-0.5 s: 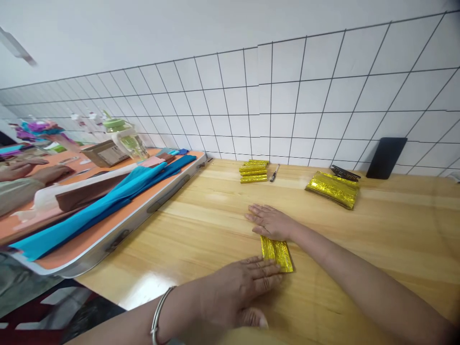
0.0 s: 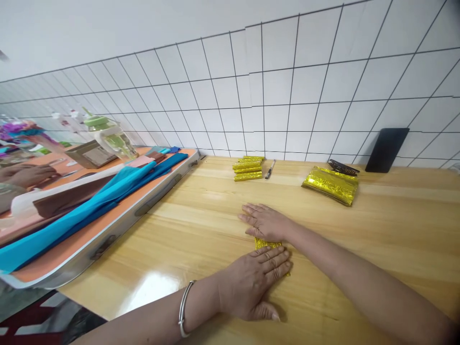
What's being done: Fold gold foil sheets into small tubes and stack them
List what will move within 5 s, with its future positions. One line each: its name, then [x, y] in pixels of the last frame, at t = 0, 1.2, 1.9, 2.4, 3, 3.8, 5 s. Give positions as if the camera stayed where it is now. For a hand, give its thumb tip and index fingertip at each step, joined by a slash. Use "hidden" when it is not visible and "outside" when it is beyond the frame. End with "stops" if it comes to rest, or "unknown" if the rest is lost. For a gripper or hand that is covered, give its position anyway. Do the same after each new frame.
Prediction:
folded gold foil sheet: [270, 245] [265, 237] [260, 236] [266, 251] [267, 247] [263, 240] [269, 251]
left hand: [282, 327]/[292, 266] [276, 334]/[289, 267] [273, 313]/[285, 261] [282, 314]/[299, 287] [280, 323]/[292, 267] [276, 340]/[291, 275] outside/[293, 343]
right hand: [248, 232]/[240, 216] [246, 213]/[246, 196] [250, 249]/[238, 232] [247, 237]/[237, 221] [249, 239]/[239, 222] [258, 216]/[254, 201] [253, 231]/[246, 215]

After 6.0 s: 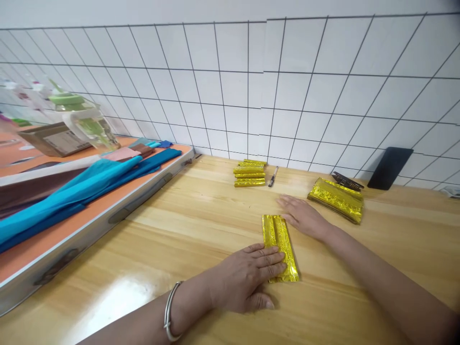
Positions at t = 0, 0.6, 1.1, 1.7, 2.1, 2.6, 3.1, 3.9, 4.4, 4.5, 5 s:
left hand: [275, 311]/[289, 268] [270, 303]/[285, 260] [269, 294]/[279, 275] [274, 278]/[280, 277] [272, 272]/[274, 274] [276, 280]/[282, 275] [282, 282]/[282, 277] [279, 283]/[274, 278] [278, 267]/[272, 276] stops
right hand: [284, 216]/[276, 201] [303, 276]/[284, 271] [300, 272]/[291, 266] [301, 273]/[291, 270] [296, 267]/[294, 269] [294, 274]/[284, 273] [292, 270]/[288, 271] [294, 267]/[293, 269] [294, 266]/[297, 270] [295, 267]/[297, 269] [293, 262]/[298, 267]

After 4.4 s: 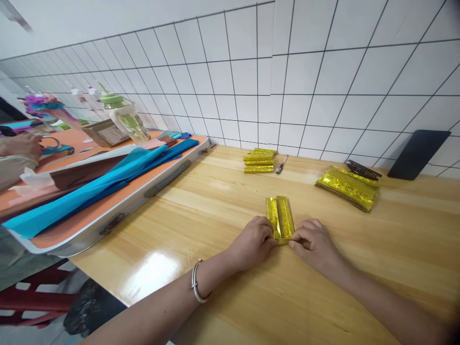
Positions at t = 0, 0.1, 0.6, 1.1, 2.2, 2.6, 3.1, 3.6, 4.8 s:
left hand: [277, 240]/[271, 246] [277, 240]/[270, 246] [275, 239]/[269, 245] [273, 240]/[275, 238] [271, 239]/[278, 241] [275, 253]/[282, 243] [294, 302]/[291, 253] [293, 304]/[291, 253] [289, 276]/[280, 258]
right hand: [294, 242]/[295, 245] [294, 242]/[296, 244] [293, 239]/[297, 243] [295, 240]/[297, 238] [302, 239]/[288, 234] [301, 244]/[286, 241] [300, 250]/[284, 242] [303, 258]/[288, 244] [306, 257]/[289, 242]

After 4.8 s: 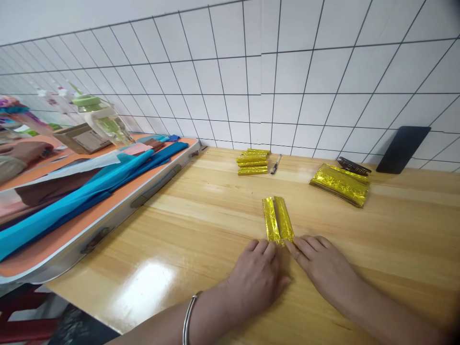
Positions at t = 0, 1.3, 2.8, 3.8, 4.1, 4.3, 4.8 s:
folded gold foil sheet: [277, 220] [278, 222] [277, 220] [280, 220] [295, 227] [301, 240] [303, 259]
left hand: [289, 280]/[279, 261] [276, 268]/[275, 263] [275, 267]/[275, 260] [272, 260]/[277, 252] [270, 255]/[276, 237] [269, 251]/[275, 235] [272, 256]/[276, 235]
right hand: [305, 258]/[288, 244] [314, 251]/[297, 244] [295, 280]/[282, 246] [305, 267]/[289, 246] [291, 294]/[285, 261] [286, 312]/[277, 273] [280, 342]/[266, 295]

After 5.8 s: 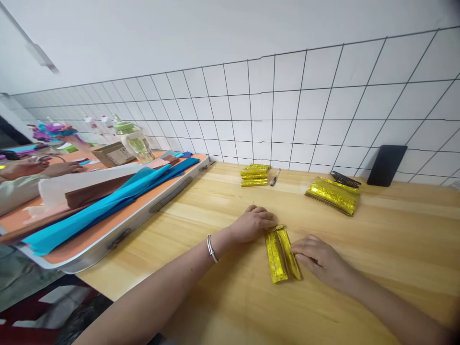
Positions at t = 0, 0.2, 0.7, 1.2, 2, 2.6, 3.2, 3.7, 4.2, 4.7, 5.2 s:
folded gold foil sheet: [282, 253] [278, 249] [276, 249] [274, 247] [264, 250] [262, 249] [267, 246] [273, 243] stops
left hand: [267, 228]/[279, 226] [268, 226]/[278, 224] [265, 226]/[276, 225] [253, 230]/[263, 222] [261, 226]/[263, 227] [257, 231]/[266, 225] [258, 230]/[267, 225] [258, 242]/[270, 231] [257, 254]/[269, 233] [256, 252]/[269, 231] [256, 252]/[268, 230]
right hand: [300, 256]/[290, 253] [300, 256]/[289, 252] [292, 235]/[285, 222] [294, 236]/[283, 227] [291, 237]/[279, 231] [284, 242]/[280, 232] [288, 239]/[282, 227] [292, 234]/[285, 223] [292, 239]/[285, 226] [290, 246]/[277, 235] [286, 255]/[273, 251]

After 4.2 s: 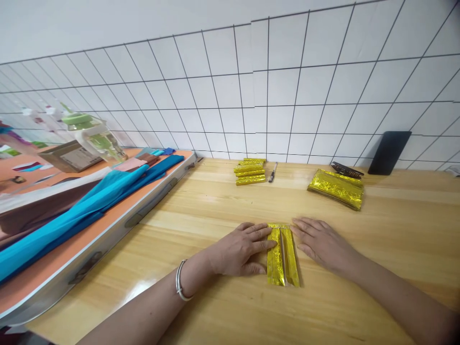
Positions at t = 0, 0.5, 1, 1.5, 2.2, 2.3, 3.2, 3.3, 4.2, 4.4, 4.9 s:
folded gold foil sheet: [282, 254] [281, 253] [280, 252] [281, 243] [283, 244] [283, 242] stops
left hand: [265, 273]/[277, 243] [263, 270]/[276, 241] [264, 268]/[275, 239] [275, 280]/[286, 254] [278, 274]/[280, 272] [279, 271]/[279, 271] [276, 256]/[275, 262] [276, 257]/[274, 263] [274, 257]/[272, 262] stops
right hand: [301, 245]/[292, 230] [301, 255]/[285, 243] [298, 267]/[283, 264] [302, 257]/[287, 253] [305, 270]/[294, 269] [304, 269]/[295, 268] [303, 261]/[300, 263] [303, 261]/[303, 263] [302, 261]/[305, 265] stops

